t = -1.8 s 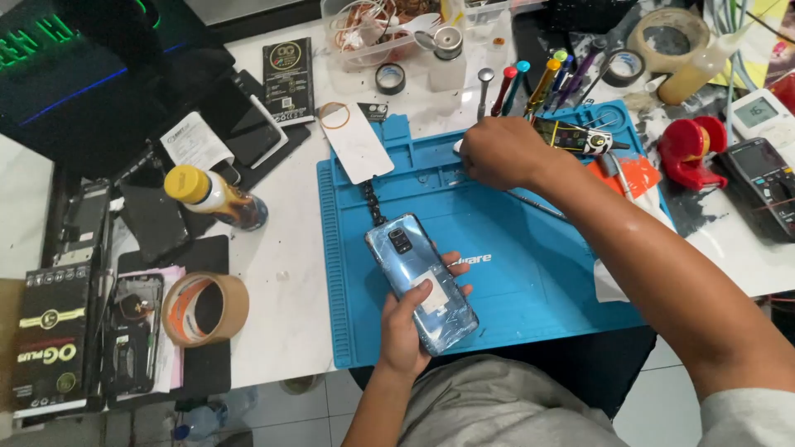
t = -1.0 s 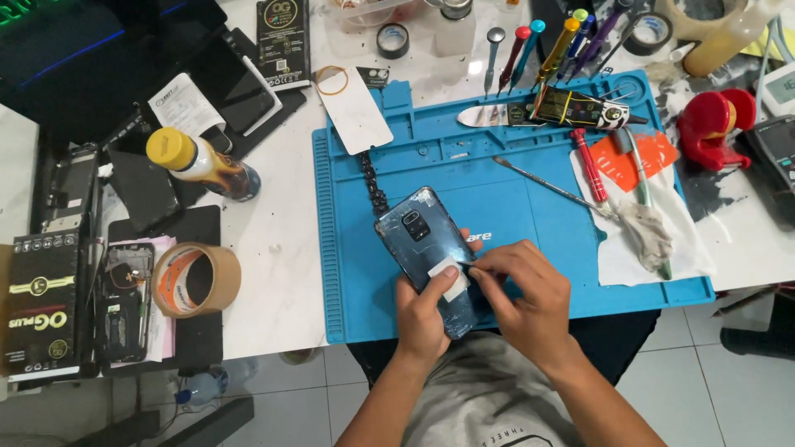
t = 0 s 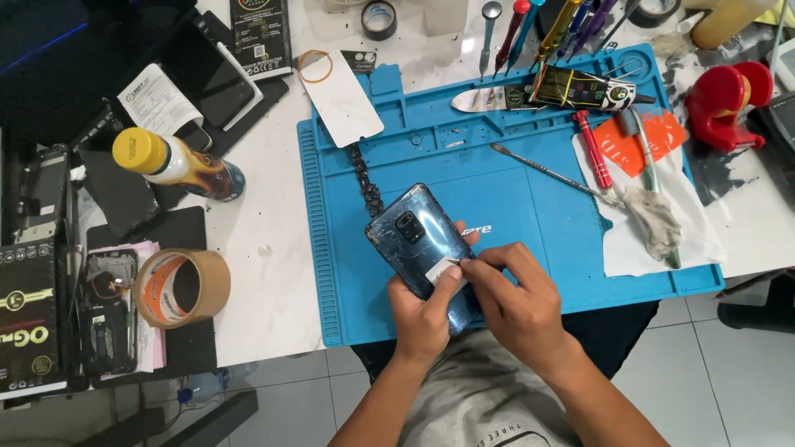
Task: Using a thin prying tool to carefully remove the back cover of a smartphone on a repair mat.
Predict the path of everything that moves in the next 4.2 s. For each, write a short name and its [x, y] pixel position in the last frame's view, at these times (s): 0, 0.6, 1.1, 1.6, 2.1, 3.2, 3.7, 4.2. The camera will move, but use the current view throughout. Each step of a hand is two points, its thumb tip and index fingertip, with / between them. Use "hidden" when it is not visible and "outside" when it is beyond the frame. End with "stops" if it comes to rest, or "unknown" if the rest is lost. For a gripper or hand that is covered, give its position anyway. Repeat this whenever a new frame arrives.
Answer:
thin metal prying blade: [453, 261] [471, 273] [473, 266] [474, 259] hidden hidden hidden hidden
right hand: [470, 259]/[460, 264] [483, 280]/[480, 278] [463, 294]/[467, 282] [487, 265]/[486, 262] [475, 270]/[473, 270] [482, 259]/[468, 267] [480, 266]/[465, 274] [482, 273]/[471, 270]

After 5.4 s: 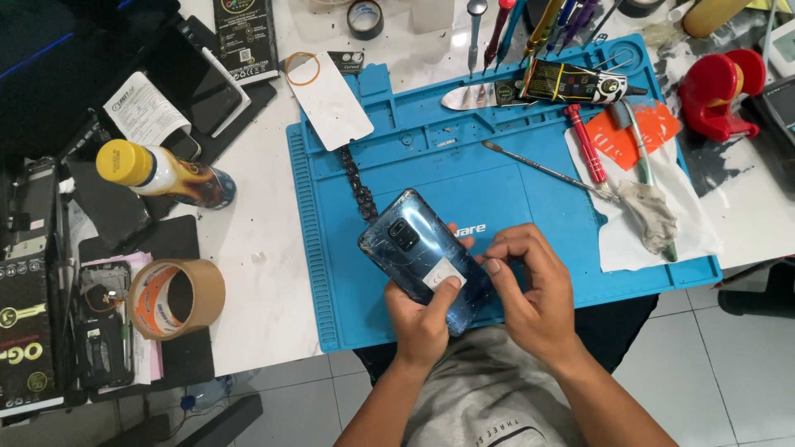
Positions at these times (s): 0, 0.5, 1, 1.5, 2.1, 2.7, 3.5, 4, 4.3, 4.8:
blue smartphone with cracked back: [425, 261] [436, 264] stops
thin metal prying blade: hidden [482, 214] [491, 213] [489, 213] [486, 213] [485, 212] [486, 214] [487, 212] [497, 218] [499, 220]
left hand: [459, 276]/[450, 235] [465, 289]/[448, 228] [475, 313]/[452, 231] [440, 318]/[457, 237] [423, 317]/[446, 229] [436, 309]/[447, 226] [425, 325]/[451, 228] [469, 287]/[463, 229] [467, 287]/[466, 239] [465, 282]/[458, 256]
right hand: [492, 256]/[488, 260] [493, 235]/[481, 230] [466, 261]/[490, 226] [477, 258]/[472, 226] [468, 259]/[495, 221] [469, 257]/[497, 233] [474, 260]/[498, 239] [487, 249]/[517, 230] [505, 244]/[515, 217] [473, 261]/[473, 250]

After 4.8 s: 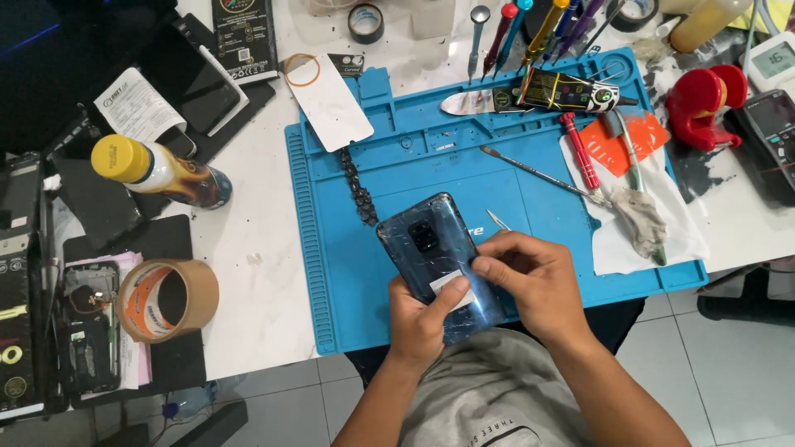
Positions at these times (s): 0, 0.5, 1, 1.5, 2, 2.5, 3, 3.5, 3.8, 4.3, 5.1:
blue smartphone with cracked back: [440, 268] [435, 294] [454, 260] [429, 257] [415, 251] [412, 267] [382, 293] [383, 287] [397, 258] [403, 258] [406, 251]
thin metal prying blade: [498, 221] [498, 221] [498, 221] [490, 219] [478, 250] [480, 251] [474, 263] [474, 267] [487, 272] [514, 281] [474, 291]
left hand: [464, 283]/[457, 257] [427, 294]/[436, 239] [460, 264]/[441, 221] [427, 283]/[395, 227] [410, 278]/[382, 213] [388, 276]/[382, 223] [341, 284]/[417, 230] [342, 277]/[405, 222] [361, 261]/[393, 196] [426, 261]/[379, 213] [419, 252]/[413, 214]
right hand: [473, 262]/[473, 251] [515, 241]/[509, 251] [558, 235]/[559, 211] [504, 233]/[506, 228] [493, 255]/[496, 251] [494, 263]/[495, 251] [487, 266]/[491, 266] [486, 273]/[478, 268] [497, 292]/[491, 293] [510, 286]/[518, 269] [482, 298]/[480, 294]

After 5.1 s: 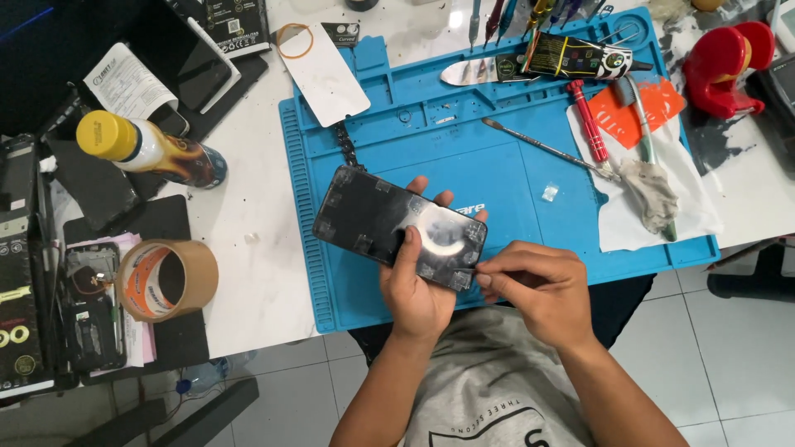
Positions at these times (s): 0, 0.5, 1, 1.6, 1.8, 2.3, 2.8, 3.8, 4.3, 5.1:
blue smartphone with cracked back: [400, 228] [409, 224] [415, 223] [424, 225] [425, 224] [418, 226] [401, 228] [402, 225] [395, 227] [382, 225]
thin metal prying blade: [470, 268] [462, 275] [465, 271] [465, 285] [467, 285] [516, 226] stops
left hand: [413, 230]/[408, 190] [417, 221]/[427, 192] [422, 220]/[432, 189] [430, 220]/[439, 194] [431, 221]/[440, 195] [428, 223]/[435, 194] [420, 234]/[418, 200] [418, 230]/[410, 196] [410, 219]/[405, 192] [347, 218]/[384, 185]
right hand: [480, 276]/[478, 272] [479, 275]/[471, 277] [480, 278]/[475, 280] [480, 283]/[469, 289] [484, 281]/[473, 289] [517, 235]/[516, 215] [451, 295]/[458, 283] [463, 276]/[460, 275] [466, 302]/[475, 320] [546, 213]/[510, 193]

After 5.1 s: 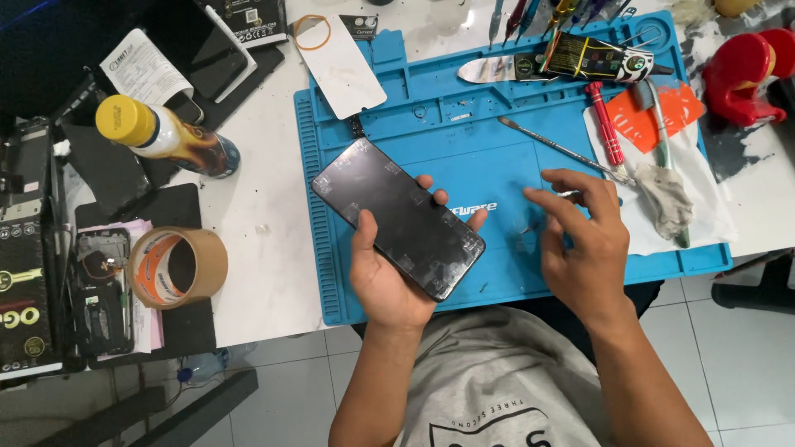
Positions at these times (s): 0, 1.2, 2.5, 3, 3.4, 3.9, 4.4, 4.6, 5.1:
blue smartphone with cracked back: [399, 220] [414, 206] [429, 207] [436, 211] [448, 214] [447, 212] [456, 216] [459, 216] [434, 201]
thin metal prying blade: [525, 230] [525, 230] [506, 255] [506, 265] [511, 272] [508, 269] [508, 277] [517, 256] [538, 204]
left hand: [365, 211]/[402, 180] [440, 217]/[404, 168] [463, 228]/[427, 178] [470, 230]/[433, 178] [481, 233]/[447, 180] [479, 232]/[447, 178] [482, 234]/[460, 188] [480, 232]/[457, 183] [465, 217]/[433, 172]
right hand: [564, 215]/[528, 193] [550, 227]/[536, 218] [523, 253]/[512, 258] [519, 253]/[505, 267] [522, 258]/[509, 274] [522, 264]/[510, 276] [534, 271]/[510, 279] [540, 266]/[519, 278] [502, 257]/[495, 249]

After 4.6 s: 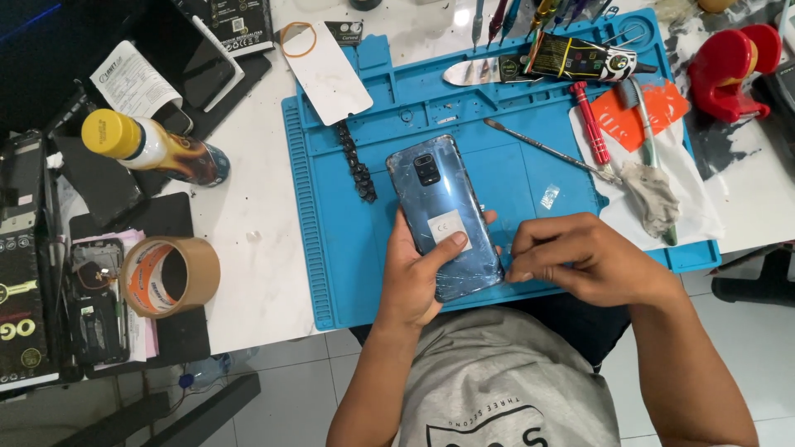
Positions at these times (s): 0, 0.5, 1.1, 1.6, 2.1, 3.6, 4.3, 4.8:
blue smartphone with cracked back: [445, 219] [420, 205] [432, 220] [399, 225] [382, 246] [426, 192] [432, 196] [434, 199]
thin metal prying blade: [504, 258] [524, 205] [524, 205] [524, 205] [524, 205] [463, 259] [468, 257] [471, 269]
left hand: [466, 234]/[443, 186] [450, 220]/[418, 176] [444, 227]/[429, 185] [411, 243]/[403, 198] [383, 269]/[404, 188] [432, 197]/[439, 148] [438, 199]/[447, 156] [437, 201]/[448, 158]
right hand: [525, 267]/[505, 279] [488, 259]/[481, 252] [507, 263]/[498, 282] [551, 225]/[552, 225] [563, 206]/[556, 200] [494, 258]/[472, 260] [499, 257]/[477, 256] [503, 264]/[483, 270]

